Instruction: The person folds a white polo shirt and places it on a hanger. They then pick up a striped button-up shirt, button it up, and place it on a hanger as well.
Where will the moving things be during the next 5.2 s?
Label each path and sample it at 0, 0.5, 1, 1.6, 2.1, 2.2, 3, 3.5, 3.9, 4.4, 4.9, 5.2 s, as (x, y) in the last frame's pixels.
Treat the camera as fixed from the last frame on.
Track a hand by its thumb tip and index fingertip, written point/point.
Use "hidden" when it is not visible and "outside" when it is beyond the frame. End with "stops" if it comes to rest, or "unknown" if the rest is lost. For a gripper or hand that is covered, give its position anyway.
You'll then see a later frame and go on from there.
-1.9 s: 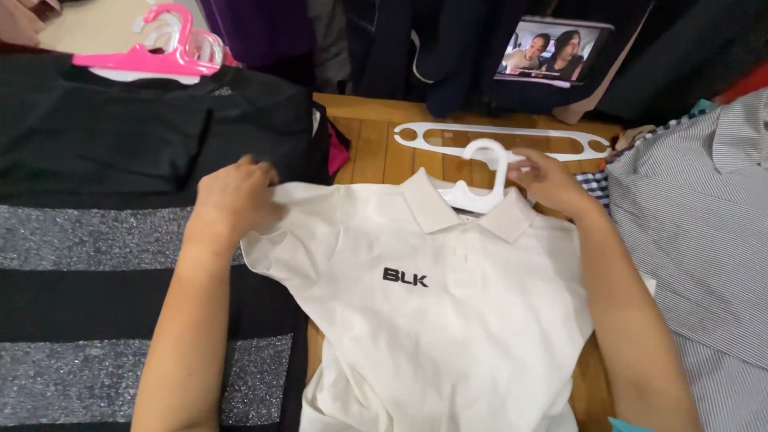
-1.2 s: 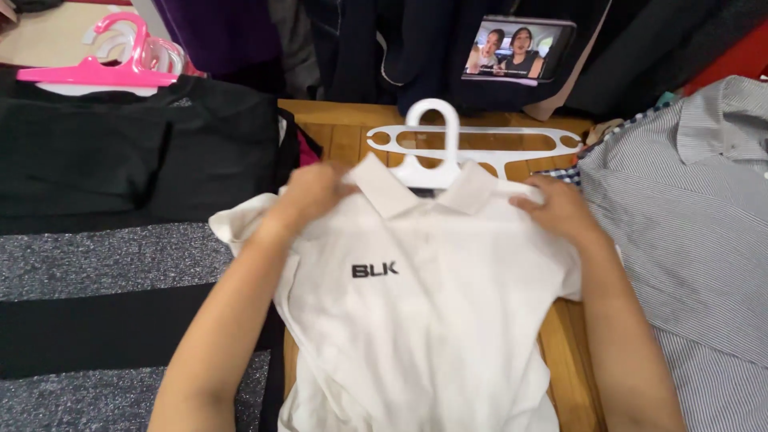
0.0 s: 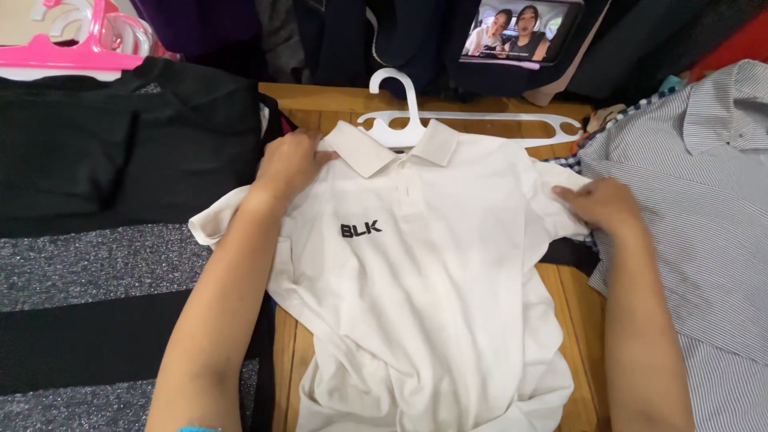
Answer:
white BLK polo shirt: (418, 282) (425, 283) (425, 298) (430, 298) (442, 271) (443, 274) (441, 279) (443, 255) (448, 245) (441, 289) (438, 249) (457, 344)
white plastic hanger: (396, 136) (407, 145) (424, 250) stops
left hand: (334, 153)/(314, 150) (337, 158)/(329, 132) (305, 293)/(282, 295) (324, 295)/(296, 289) (252, 204)/(255, 212) (275, 230)/(270, 238) (300, 250)/(280, 242) (292, 264)/(279, 270) (218, 188)/(224, 209) (300, 283)/(278, 276) (224, 269)/(226, 269) (170, 388)/(190, 393)
right hand: (557, 186)/(573, 208) (595, 176)/(608, 172) (594, 253)/(582, 261) (562, 228)/(560, 232) (627, 230)/(622, 245) (604, 260)/(601, 268) (588, 264)/(579, 262) (605, 270)/(596, 267) (661, 232)/(651, 228) (592, 273)/(595, 277) (730, 252)/(723, 226) outside/(747, 365)

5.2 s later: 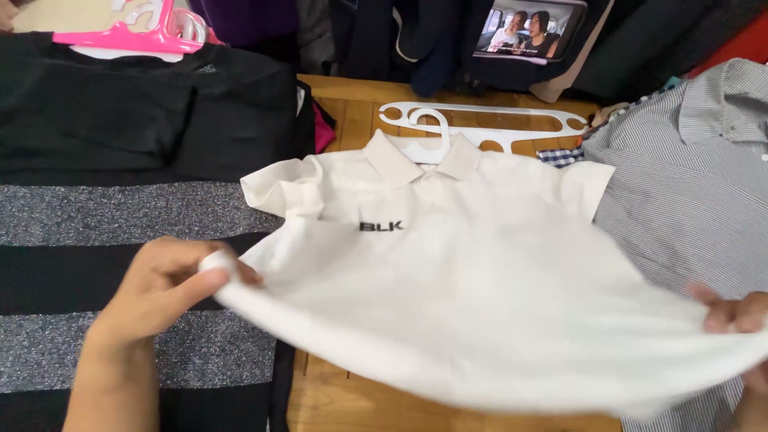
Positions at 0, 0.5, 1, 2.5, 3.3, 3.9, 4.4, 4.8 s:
white BLK polo shirt: (462, 282) (437, 208) (438, 212) (468, 216) (146, 108) (122, 109) (128, 96) (157, 119)
white plastic hanger: (426, 152) (426, 152) (426, 152) (483, 131) (152, 17) (118, 28) stops
left hand: (233, 276)/(245, 289) (335, 181)/(313, 149) (352, 190)/(314, 168) (305, 166)/(298, 147) (63, 76)/(19, 58) (189, 154)/(179, 107) (173, 126)/(177, 102) (74, 150)/(69, 134)
right hand: (748, 325)/(729, 326) (565, 185)/(586, 171) (549, 184)/(573, 180) (635, 211)/(644, 212) (282, 76)/(298, 77) (270, 75)/(277, 43) (237, 121)/(216, 97) (220, 206)/(214, 194)

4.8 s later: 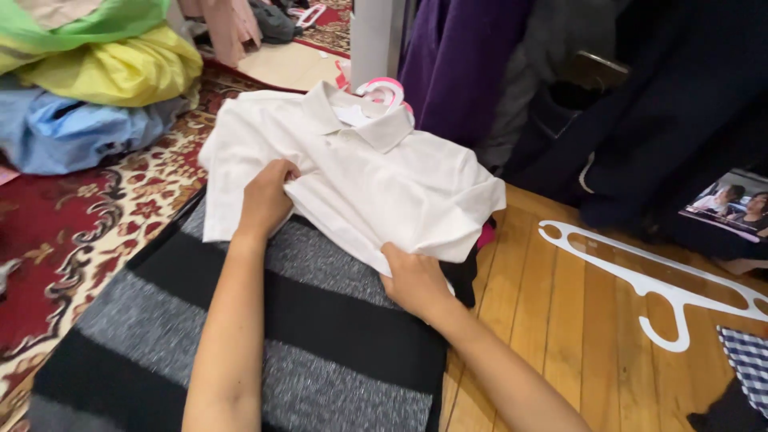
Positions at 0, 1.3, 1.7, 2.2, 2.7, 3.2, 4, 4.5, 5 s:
white BLK polo shirt: (354, 180) (304, 310) (297, 284) (300, 268) (298, 257) (285, 258) (312, 263) (293, 256) (386, 209)
white plastic hanger: (362, 110) (362, 110) (362, 110) (362, 110) (357, 90) (364, 107) stops
left hand: (290, 187)/(294, 175) (330, 246)/(316, 214) (360, 181)/(344, 153) (361, 179)/(350, 148) (366, 172)/(354, 147) (368, 176)/(357, 146) (367, 177)/(359, 147) (462, 278)/(469, 247) (483, 293)/(479, 282)
right hand: (386, 273)/(383, 260) (376, 306)/(376, 290) (378, 201)/(392, 184) (380, 115)/(383, 110) (370, 107)/(370, 91) (359, 142)/(365, 121) (499, 188)/(508, 194) (481, 262)/(487, 243) (496, 291)/(501, 287)

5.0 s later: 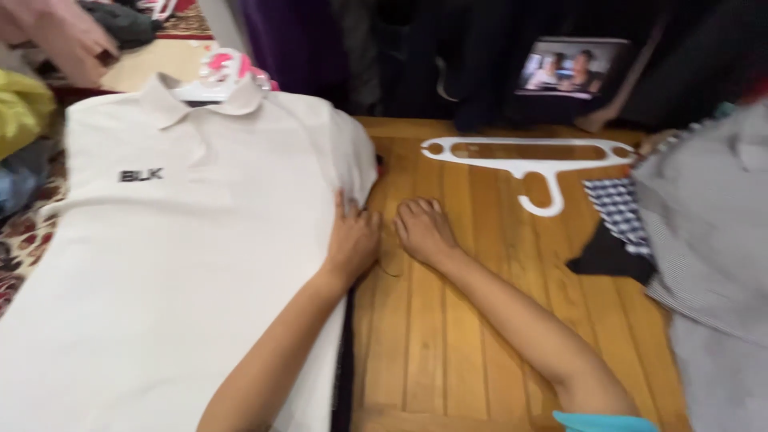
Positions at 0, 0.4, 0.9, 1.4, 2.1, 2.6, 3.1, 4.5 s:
gray striped button-up shirt: (714, 258) (714, 258) (714, 258) outside outside outside outside (502, 297)
left hand: (378, 225)/(375, 216) (555, 228)/(549, 204) (755, 187)/(743, 155) (766, 121)/(759, 112) outside (709, 248)/(697, 229) (763, 267)/(740, 257) (433, 214)/(434, 195)
right hand: (395, 218)/(401, 214) (681, 207)/(699, 190) outside outside outside unknown

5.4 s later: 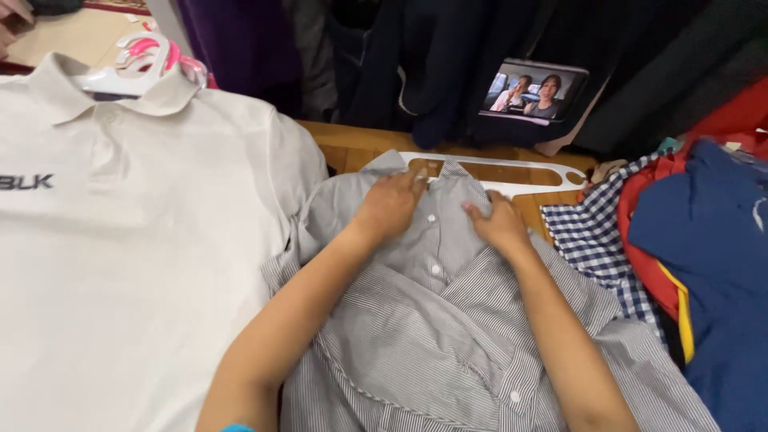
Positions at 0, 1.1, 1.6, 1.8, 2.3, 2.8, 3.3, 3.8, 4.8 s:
gray striped button-up shirt: (444, 324) (443, 331) (444, 333) (443, 329) (444, 327) (444, 326) (443, 326) (464, 343) (456, 331)
left hand: (412, 205)/(424, 184) (425, 227)/(432, 223) (426, 231)/(428, 227) (429, 228)/(432, 224) (440, 230)/(442, 219) (436, 241)/(439, 230) (418, 232)/(414, 224) (467, 333)/(458, 303) (361, 235)/(368, 220)
right hand: (469, 205)/(484, 193) (468, 216)/(452, 195) (443, 239)/(434, 225) (442, 241)/(435, 228) (444, 228)/(441, 226) (439, 240)/(433, 239) (460, 212)/(460, 210) (475, 287)/(466, 271) (579, 234)/(588, 207)

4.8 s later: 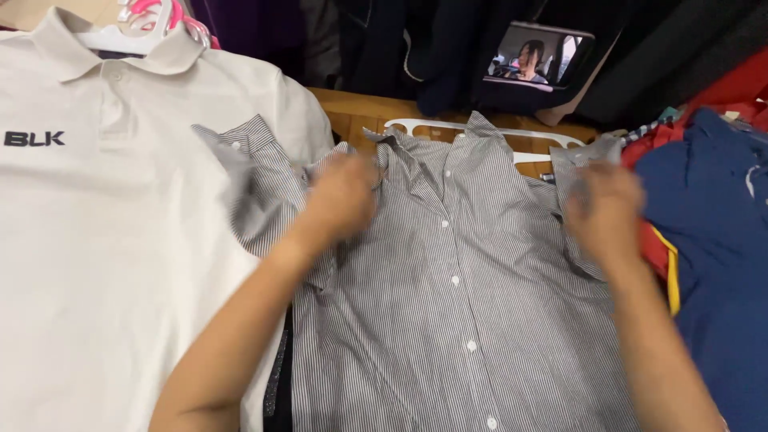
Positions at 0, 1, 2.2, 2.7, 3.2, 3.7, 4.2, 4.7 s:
left hand: (364, 196)/(370, 182) (442, 226)/(443, 225) (447, 230)/(451, 221) (449, 229)/(452, 223) (416, 220)/(419, 212) (461, 255)/(459, 245) (431, 214)/(434, 210) (439, 222)/(440, 214)
right hand: (574, 197)/(584, 170) (453, 234)/(452, 211) (456, 224)/(455, 221) (455, 225)/(454, 223) (482, 211)/(485, 209) (471, 211)/(468, 197) (446, 227)/(439, 215) (446, 225)/(443, 220)

